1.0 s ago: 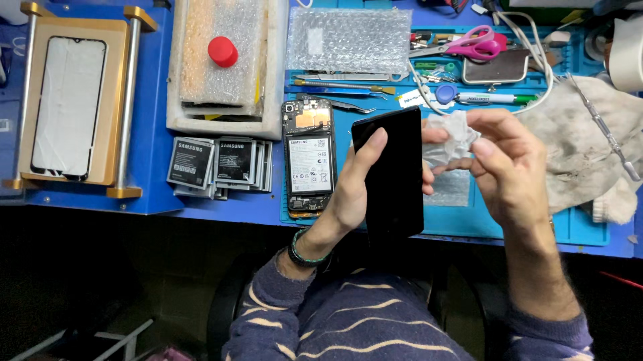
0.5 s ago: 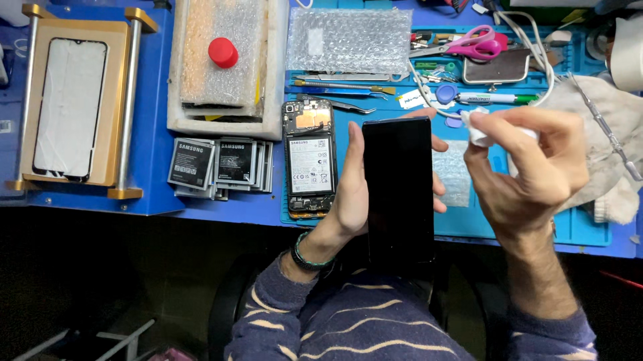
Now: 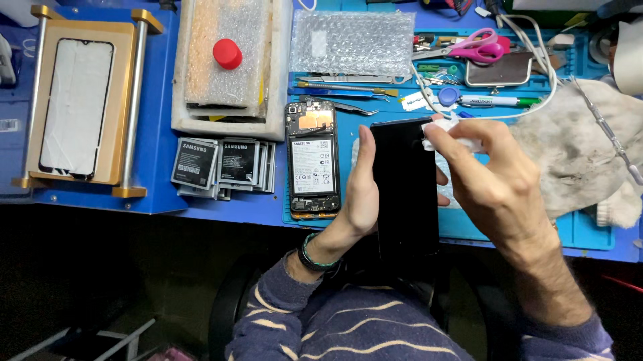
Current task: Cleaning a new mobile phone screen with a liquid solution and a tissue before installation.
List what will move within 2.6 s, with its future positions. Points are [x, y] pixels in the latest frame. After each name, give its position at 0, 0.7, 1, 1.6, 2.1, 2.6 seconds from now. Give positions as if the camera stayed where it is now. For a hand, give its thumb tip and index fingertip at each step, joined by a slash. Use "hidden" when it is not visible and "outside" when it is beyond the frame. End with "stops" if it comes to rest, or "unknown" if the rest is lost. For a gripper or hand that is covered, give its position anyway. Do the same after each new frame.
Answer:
crumpled white tissue: [445, 134] [449, 123] [443, 128] [440, 118] stops
left hand: [367, 132]/[438, 145] [359, 127]/[436, 113] [358, 128]/[435, 118] [361, 128]/[440, 129] [356, 124]/[423, 114] [360, 123]/[419, 109]
right hand: [455, 142]/[435, 130] [452, 143]/[436, 126] [466, 133]/[450, 122] [444, 141]/[431, 125] [439, 144]/[425, 131] [441, 147]/[426, 136]

